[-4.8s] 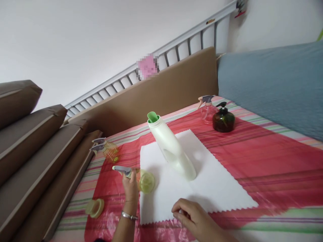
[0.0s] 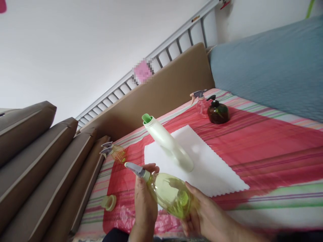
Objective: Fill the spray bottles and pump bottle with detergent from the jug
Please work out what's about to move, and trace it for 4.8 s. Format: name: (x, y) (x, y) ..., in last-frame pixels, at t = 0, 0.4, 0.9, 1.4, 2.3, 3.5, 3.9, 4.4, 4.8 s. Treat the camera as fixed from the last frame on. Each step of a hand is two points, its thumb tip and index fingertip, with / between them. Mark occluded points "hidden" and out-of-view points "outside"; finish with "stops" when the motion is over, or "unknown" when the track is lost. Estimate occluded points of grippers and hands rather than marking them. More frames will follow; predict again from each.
smooth yellow spray bottle with grey trigger: (170, 194) (168, 191) (168, 190) (169, 190) (170, 193) (147, 221) (131, 237) outside outside
left hand: (139, 176)/(149, 168) (133, 172)/(141, 166) (133, 174)/(141, 166) (135, 175)/(142, 167) (140, 173)/(150, 168) (117, 198)/(123, 181) (100, 211)/(108, 194) (89, 230)/(101, 209) (87, 239)/(100, 219)
right hand: (184, 182)/(167, 195) (186, 196)/(176, 176) (186, 204)/(179, 174) (185, 208)/(180, 175) (184, 180)/(170, 194) (166, 197)/(144, 220) (156, 208)/(131, 233) (149, 216)/outside (144, 223)/outside

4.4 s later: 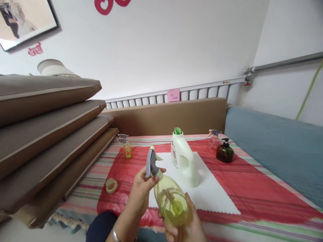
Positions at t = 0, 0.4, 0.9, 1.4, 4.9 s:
smooth yellow spray bottle with grey trigger: (171, 199) (167, 205) (172, 212) (158, 205) (232, 163)
ribbed yellow spray bottle: (128, 151) (128, 151) (128, 151) (128, 151) (133, 156)
left hand: (160, 176)/(161, 170) (155, 181)/(158, 175) (160, 197)/(164, 186) (158, 193)/(157, 185) (129, 144)/(128, 144)
right hand: (182, 192)/(162, 203) (175, 196)/(157, 217) (169, 200)/(160, 227) (173, 192)/(170, 192) unknown

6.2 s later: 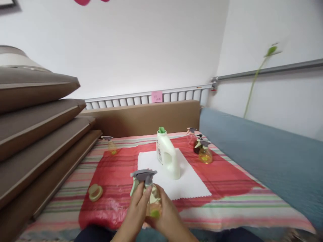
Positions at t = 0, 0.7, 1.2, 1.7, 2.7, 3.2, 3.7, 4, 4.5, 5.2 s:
ribbed yellow spray bottle: (153, 202) (150, 214) (150, 201) (156, 200) (147, 183) stops
grey trigger spray head with tube: (144, 176) (144, 176) (146, 173) (91, 162) (119, 176) (107, 191) (129, 174) (133, 170) (135, 169) (136, 170)
pale green detergent jug: (168, 155) (168, 155) (168, 155) (168, 155) (168, 155) (165, 155) (185, 167) (188, 176) (186, 173) (185, 166)
left hand: (152, 185)/(152, 179) (145, 181)/(151, 175) (150, 182)/(150, 176) (99, 163)/(98, 166) (117, 178)/(123, 174) (113, 193)/(112, 193) (132, 171)/(137, 167) (136, 168)/(143, 163) (138, 168)/(145, 164) (140, 168)/(146, 165)
right hand: (146, 217)/(150, 184) (148, 225)/(146, 190) (150, 215)/(150, 183) (159, 213)/(157, 186) (175, 179)/(176, 172) (168, 154)/(170, 159) (183, 154)/(188, 158) (189, 167)/(190, 166) (182, 166)/(184, 163) (178, 163)/(180, 158)

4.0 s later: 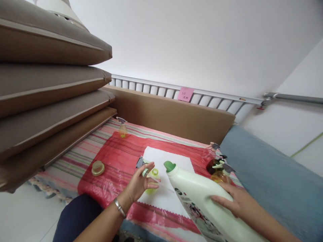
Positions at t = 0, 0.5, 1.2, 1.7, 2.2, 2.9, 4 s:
pale green detergent jug: (208, 205) (207, 201) (211, 194) (212, 191) (215, 191) (215, 190) (214, 187)
right hand: (211, 194)/(210, 191) (202, 189)/(203, 185) (200, 185)/(202, 178) (200, 183)/(202, 176) (202, 183)/(202, 176) (201, 182)/(199, 172) (198, 178)/(200, 172)

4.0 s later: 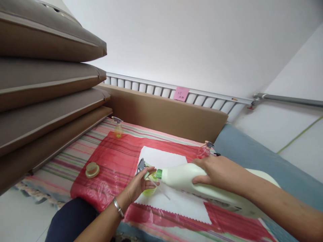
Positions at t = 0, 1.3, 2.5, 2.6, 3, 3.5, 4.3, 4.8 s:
grey trigger spray head with tube: (142, 167) (143, 167) (142, 167) (142, 167) (142, 167) (139, 167) (132, 150) (150, 144)
pale green detergent jug: (209, 186) (210, 184) (209, 183) (209, 183) (209, 185) (203, 197) (180, 162) (180, 164)
left hand: (147, 168)/(154, 167) (147, 168)/(154, 168) (147, 168)/(154, 168) (147, 168)/(154, 168) (146, 169)/(153, 168) (144, 168)/(150, 167) (137, 150)/(145, 150) (159, 150)/(159, 148)
right hand: (194, 178)/(197, 171) (193, 179)/(197, 171) (192, 179)/(196, 171) (192, 179)/(196, 171) (193, 179)/(195, 170) (200, 180)/(203, 181) (180, 168)/(182, 168) (197, 184)/(198, 178)

